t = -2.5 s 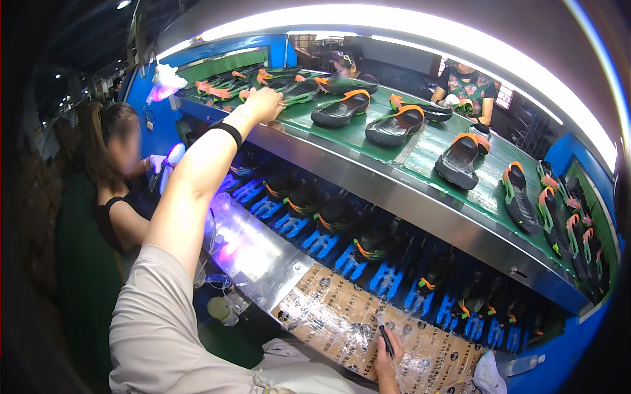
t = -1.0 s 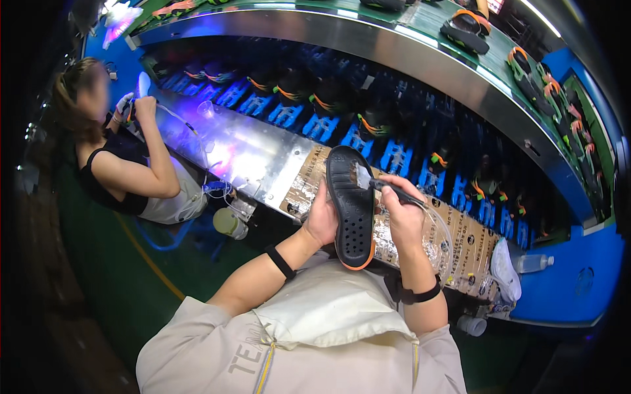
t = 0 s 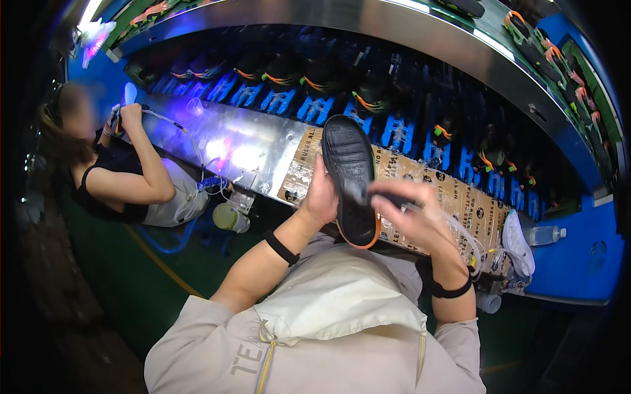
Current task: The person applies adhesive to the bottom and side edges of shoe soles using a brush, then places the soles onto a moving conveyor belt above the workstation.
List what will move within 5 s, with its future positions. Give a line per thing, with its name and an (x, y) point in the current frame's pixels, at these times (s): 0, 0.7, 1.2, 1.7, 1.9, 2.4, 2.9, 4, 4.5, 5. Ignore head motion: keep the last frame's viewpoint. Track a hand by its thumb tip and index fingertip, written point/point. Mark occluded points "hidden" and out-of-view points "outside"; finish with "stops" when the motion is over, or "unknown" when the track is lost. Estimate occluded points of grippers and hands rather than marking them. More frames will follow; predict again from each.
black glue brush with feed tube: (385, 197) (369, 187) (342, 223) (349, 202) (367, 187) (366, 208) (360, 210) (357, 144) (340, 212) (332, 154)
black shoe sole with orange and green trim: (352, 181) (348, 190) (324, 160) (305, 121) (311, 109) (373, 117) (379, 141) (326, 169) stops
left hand: (317, 153)/(361, 152) (314, 154)/(357, 151) (291, 132)/(344, 131) (252, 95)/(337, 90) (251, 84)/(346, 83) (350, 55)/(393, 76) (410, 96)/(390, 133) (301, 174)/(339, 173) (298, 167)/(339, 164) (295, 166)/(340, 162)
right hand: (377, 204)/(373, 190) (364, 189)/(362, 172) (341, 219)/(333, 200) (345, 220)/(337, 200) (356, 211)/(348, 190) (362, 213)/(350, 194) (361, 215)/(343, 200) (344, 144)/(347, 139) (328, 207)/(328, 200) (324, 158)/(322, 139)

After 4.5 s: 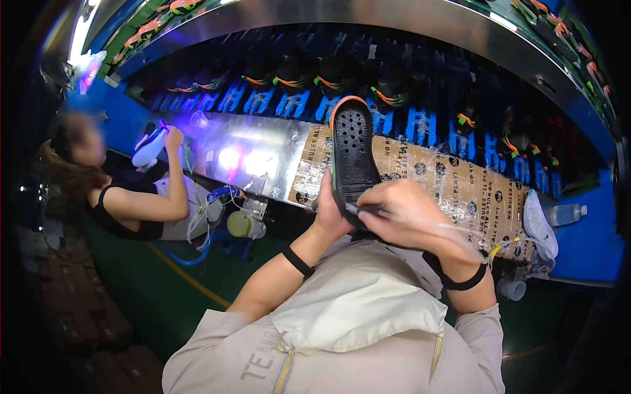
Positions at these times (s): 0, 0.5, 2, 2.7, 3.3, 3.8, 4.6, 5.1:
black glue brush with feed tube: (377, 212) (366, 153) (366, 201) (377, 219) (375, 218) (426, 135) (403, 177) (412, 171)
black shoe sole with orange and green trim: (354, 163) (352, 166) (314, 102) (395, 120) (382, 127) (362, 147) (321, 142) outside
left hand: (324, 169)/(366, 162) (322, 169)/(369, 160) (275, 115)/(344, 108) (354, 97)/(376, 111) (341, 105)/(366, 118) (326, 130)/(358, 139) (278, 134)/(321, 130) (195, 15)/(213, 9)
right hand: (364, 209)/(362, 201) (357, 158)/(353, 137) (359, 218)/(349, 196) (378, 229)/(358, 212) (378, 215)/(360, 199) (416, 146)/(417, 125) (390, 189)/(388, 163) (407, 175)/(410, 160)

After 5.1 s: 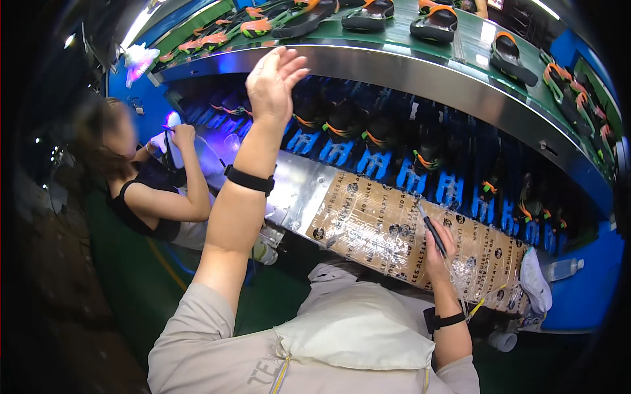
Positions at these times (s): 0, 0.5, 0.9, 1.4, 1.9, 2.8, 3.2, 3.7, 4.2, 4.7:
black glue brush with feed tube: (432, 230) (430, 239) (428, 240) (426, 238) (437, 228) (393, 254) (402, 231) (408, 242) (393, 246) (382, 262)
black shoe sole with orange and green trim: (307, 20) (322, 15) (321, 16) (321, 16) (321, 16) hidden hidden hidden hidden hidden
black shoe sole with orange and green trim: hidden (282, 16) (273, 21) (244, 46) (345, 198) (368, 219) (382, 247) (373, 237) (341, 201) (348, 179)
left hand: (270, 49)/(284, 46) (310, 24)/(295, 12) (262, 32)/(265, 24) (256, 43)/(231, 42) (323, 180)/(348, 177) (339, 192)/(376, 191) (354, 215)/(389, 213) (337, 200)/(380, 195) (301, 170)/(365, 168) (299, 139)/(371, 144)
right hand: (428, 234)/(432, 221) (425, 239)/(429, 228) (424, 241)/(427, 229) (424, 239)/(427, 228) (430, 229)/(429, 221) (388, 256)/(386, 244) (398, 236)/(395, 221) (402, 253)/(402, 240) (383, 271)/(379, 251) (373, 271)/(364, 256)

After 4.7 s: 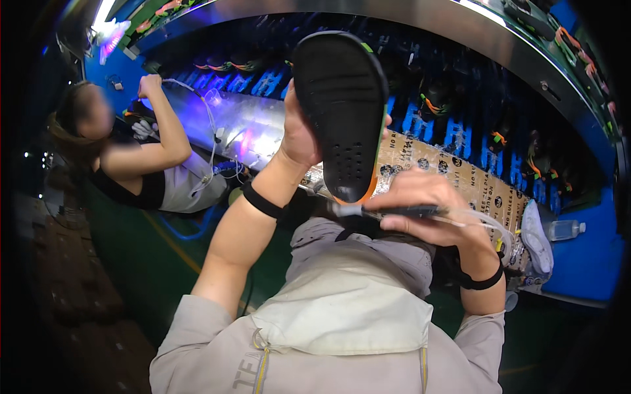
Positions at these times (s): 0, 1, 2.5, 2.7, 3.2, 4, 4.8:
black glue brush with feed tube: (389, 210) (374, 201) (344, 172) (347, 210) (337, 146) (308, 196) (317, 205)
black shoe sole with orange and green trim: (344, 116) (388, 135) (340, 169) (332, 164) (325, 169) (300, 144) (282, 103)
left hand: (283, 75)/(368, 77) (411, 88)/(404, 124) (317, 163)/(345, 157) (313, 158)/(345, 153) (300, 160)/(332, 148) (277, 148)/(315, 134) (246, 103)/(303, 89)
right hand: (380, 221)/(369, 204) (374, 207)/(356, 193) (336, 173)/(337, 161) (340, 207)/(337, 196) (325, 149)/(323, 129) (307, 194)/(296, 178) (316, 218)/(300, 198)

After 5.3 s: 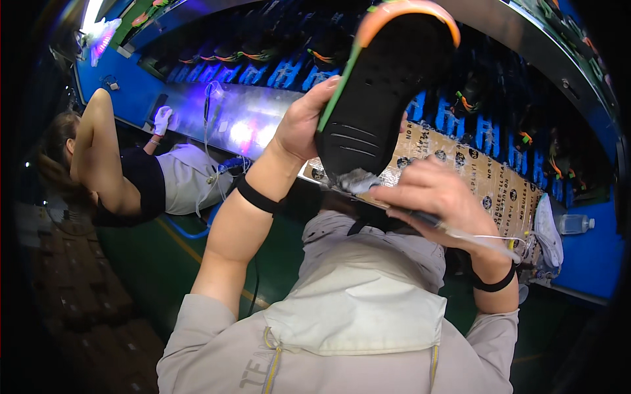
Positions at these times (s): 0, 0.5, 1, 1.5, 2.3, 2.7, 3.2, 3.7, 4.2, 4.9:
black glue brush with feed tube: (394, 203) (407, 199) (406, 210) (427, 205) (405, 194) (451, 157) (447, 164) (444, 168) (445, 169) (444, 163)
black shoe sole with orange and green trim: (383, 94) (412, 119) (407, 126) (385, 137) (367, 137) (323, 138) outside outside outside outside
black shoe sole with orange and green trim: hidden hidden hidden hidden hidden outside outside outside outside (218, 6)
left hand: (337, 76)/(389, 86) (395, 90)/(416, 104) (385, 94)/(408, 104) (366, 105)/(388, 115) (339, 117)/(376, 123) (287, 142)/(329, 134) outside outside outside (235, 22)/(241, 16)
right hand: (390, 225)/(377, 203) (399, 219)/(384, 200) (400, 223)/(385, 204) (430, 205)/(412, 187) (396, 204)/(389, 181) (448, 162)/(450, 148) (444, 166)/(446, 155) (439, 169)/(442, 157) (439, 168)/(443, 156) (441, 164)/(444, 153)

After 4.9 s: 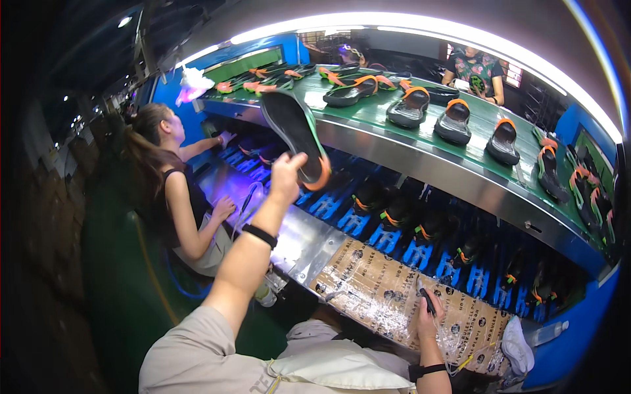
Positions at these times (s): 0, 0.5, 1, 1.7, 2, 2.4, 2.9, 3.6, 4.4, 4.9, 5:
black glue brush with feed tube: (426, 298) (421, 297) (383, 280) (369, 282) (373, 301) (367, 279) (343, 306) (350, 297) (361, 301) stops
black shoe sole with orange and green trim: (296, 136) (345, 279) (355, 295) (359, 295) (352, 283) (350, 290) (334, 269) (321, 234) (384, 253) (381, 261) (376, 250)
left hand: (303, 155)/(307, 151) (334, 272)/(358, 266) (331, 272)/(368, 277) (336, 272)/(369, 275) (326, 260)/(365, 265) (326, 263)/(361, 267) (312, 246)/(354, 251) (291, 212)/(346, 224) (393, 215)/(395, 245) (408, 233)/(391, 254) (393, 219)/(385, 245)
right hand: (423, 299)/(427, 290) (415, 295)/(415, 288) (373, 280)/(373, 273) (361, 282)/(364, 272) (369, 307)/(369, 296) (362, 285)/(362, 270) (340, 310)/(337, 298) (341, 311)/(337, 295) (359, 304)/(350, 288) (357, 308)/(347, 293) (358, 311)/(350, 296)

